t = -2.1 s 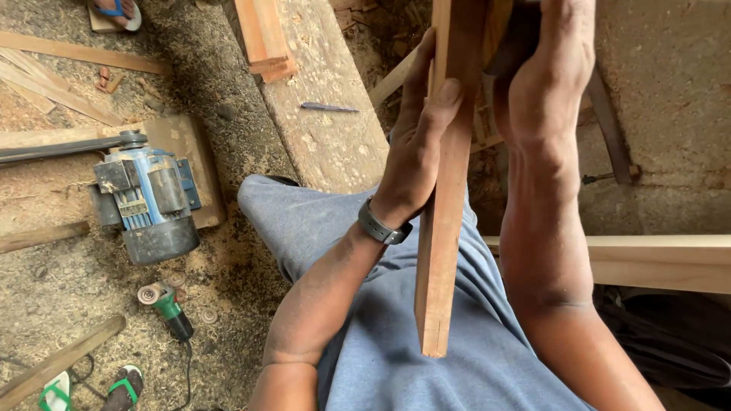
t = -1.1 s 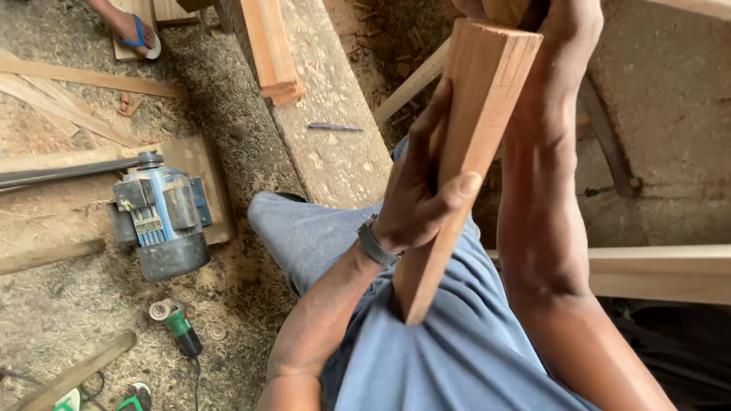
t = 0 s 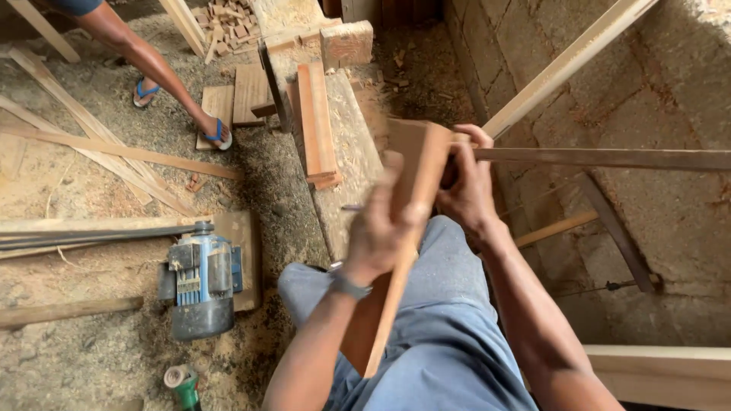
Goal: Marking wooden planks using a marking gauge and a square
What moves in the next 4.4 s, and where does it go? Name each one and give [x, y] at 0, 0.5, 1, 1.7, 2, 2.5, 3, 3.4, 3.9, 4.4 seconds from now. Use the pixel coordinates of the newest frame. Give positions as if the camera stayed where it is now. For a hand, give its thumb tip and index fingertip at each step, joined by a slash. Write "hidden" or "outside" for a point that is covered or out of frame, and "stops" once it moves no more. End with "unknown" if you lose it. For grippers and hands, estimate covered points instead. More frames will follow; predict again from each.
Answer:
reddish-brown wooden plank: [402, 234] [395, 259] [389, 261] [385, 205] [346, 169] [338, 165] [349, 173] [378, 238] [346, 249] [349, 254]
wooden marking gauge with long stem: [457, 162] [439, 167] [403, 185] [438, 128] [374, 176] [349, 183] [353, 185] [353, 177] [389, 283] [405, 307]
left hand: [415, 205]/[378, 146] [390, 214]/[380, 184] [409, 243]/[370, 171] [403, 224]/[364, 170] [356, 193]/[339, 156] [348, 191]/[332, 158] [369, 195]/[329, 173] [380, 236]/[349, 210] [377, 272]/[362, 262] [369, 273]/[359, 260]
right hand: [440, 176]/[453, 153] [422, 167]/[439, 151] [398, 200]/[398, 169] [436, 123]/[444, 101] [371, 176]/[365, 153] [345, 182]/[338, 166] [346, 192]/[347, 177] [341, 170]/[346, 163] [388, 280]/[381, 265] [401, 306]/[390, 292]

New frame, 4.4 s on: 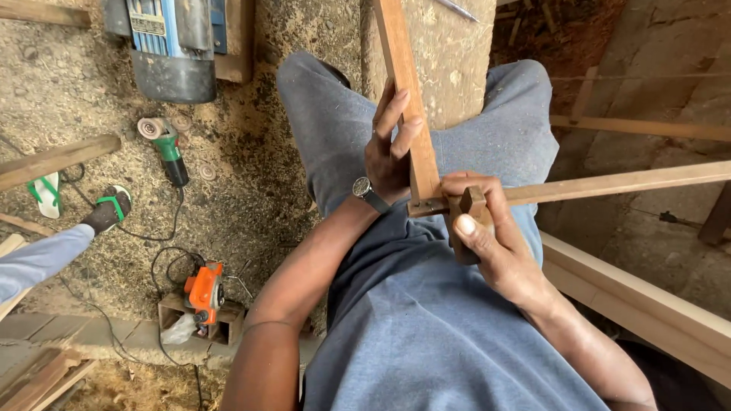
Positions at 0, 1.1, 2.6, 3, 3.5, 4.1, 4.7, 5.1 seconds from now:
reddish-brown wooden plank: [409, 97] [396, 90] [556, 150] outside outside outside [489, 83] [418, 56]
wooden marking gauge with long stem: [467, 217] [475, 211] hidden hidden hidden hidden outside outside
left hand: [427, 139]/[421, 116] [399, 24]/[356, 5] [554, 181]/[589, 26] [442, 20]/outside outside outside [442, 63]/[468, 44] [398, 30]/[391, 5]
right hand: [464, 217]/[450, 183] [453, 193]/[441, 174] unknown

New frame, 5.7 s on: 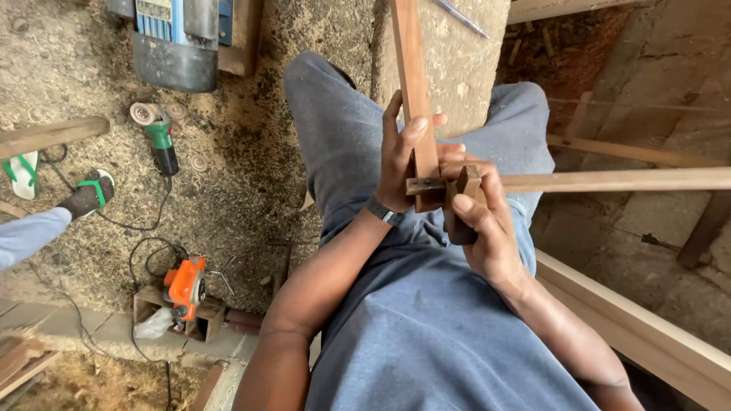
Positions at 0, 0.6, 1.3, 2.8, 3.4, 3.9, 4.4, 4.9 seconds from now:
reddish-brown wooden plank: [415, 97] [420, 104] [401, 86] [349, 87] [321, 79] [299, 81] [294, 53] [327, 59]
wooden marking gauge with long stem: [463, 200] [462, 190] [541, 240] [439, 118] stops
left hand: [422, 120]/[401, 94] [423, 131]/[404, 100] [402, 115]/[416, 106] [329, 71]/[302, 38] [284, 60]/[303, 33] [280, 62]/[285, 59] [309, 74]/[307, 15] [255, 30]/[319, 2]
right hand: [471, 205]/[467, 179] [445, 197]/[445, 181] [542, 252]/[534, 219] [425, 123]/[447, 119] outside outside [621, 89]/[557, 57] [596, 105]/[544, 81]

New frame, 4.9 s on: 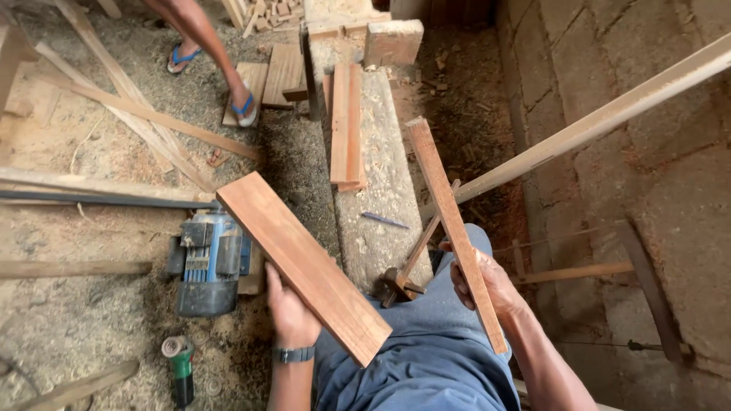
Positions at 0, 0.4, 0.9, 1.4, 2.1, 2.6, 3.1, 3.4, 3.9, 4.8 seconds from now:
reddish-brown wooden plank: [304, 268] [335, 238] [349, 255] [326, 264] [303, 294] [320, 294] [314, 283] [303, 279] [319, 258] [326, 243]
pale orange-streaked wooden plank: [456, 234] [426, 238] [350, 247] [325, 255] [299, 280] [305, 281] [296, 275] [294, 265] [308, 237] [319, 225]
left hand: [262, 264]/[297, 242] [323, 234]/[322, 223] [319, 251]/[336, 229] [311, 277]/[351, 237] [301, 264]/[329, 235] [296, 258]/[301, 246] [270, 247]/[295, 242] [245, 254]/[267, 252] [231, 265]/[250, 254] [248, 267]/[259, 238]
right hand: [471, 252]/[443, 247] [486, 280]/[474, 245] [411, 293]/[414, 257] [378, 327]/[385, 306] [373, 358]/[372, 289] [381, 354]/[374, 292] [418, 297]/[384, 282] [394, 320]/[398, 267] [407, 207]/[402, 203] [412, 195]/[401, 187]

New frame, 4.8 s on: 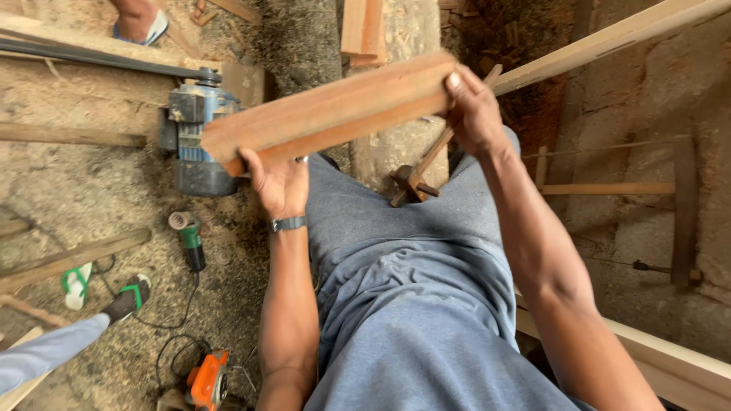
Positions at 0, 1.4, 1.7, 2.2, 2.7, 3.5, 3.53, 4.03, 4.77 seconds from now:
reddish-brown wooden plank: [337, 131] [396, 48] [377, 75] [387, 98] [353, 98] [427, 113] [431, 118] [394, 110] [392, 106]
pale orange-streaked wooden plank: [331, 106] [386, 11] [371, 42] [383, 80] [345, 80] [409, 93] [415, 97] [381, 93] [387, 91]
blue pen: [408, 109] [408, 109] [408, 109] [408, 109] [407, 104] outside outside outside [448, 144]
try square with metal blade: hidden hidden hidden hidden hidden outside outside outside [410, 99]
left hand: [244, 152]/[257, 117] [231, 107]/[266, 60] [239, 109]/[252, 94] [307, 98]/[307, 107] [257, 104]/[267, 106] [355, 107]/[357, 110] [361, 109]/[362, 112] [298, 117]/[308, 114] [402, 188]/[402, 167]
right hand: [450, 79]/[436, 66] outside outside/[496, 4] [461, 38]/[462, 54] [405, 119]/[415, 107] outside outside outside [415, 154]/[426, 152]

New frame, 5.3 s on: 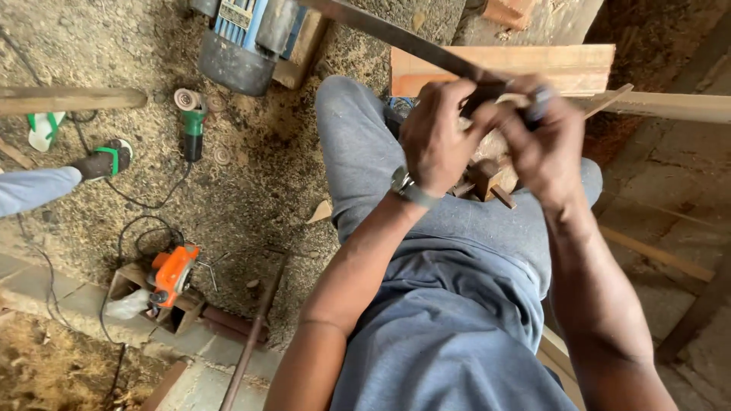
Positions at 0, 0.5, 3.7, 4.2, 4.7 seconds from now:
reddish-brown wooden plank: [503, 83] [503, 83] [486, 81] [486, 71] [520, 20]
pale orange-streaked wooden plank: [503, 60] [503, 60] [494, 57] [492, 50] [525, 25]
blue pen: [538, 105] outside hidden hidden [505, 389]
try square with metal blade: [411, 46] [440, 83] hidden hidden [532, 335]
left hand: [499, 108]/[471, 85] [388, 158]/[378, 156] [422, 24]/[410, 53] outside outside
right hand: [470, 108]/[479, 89] outside unknown

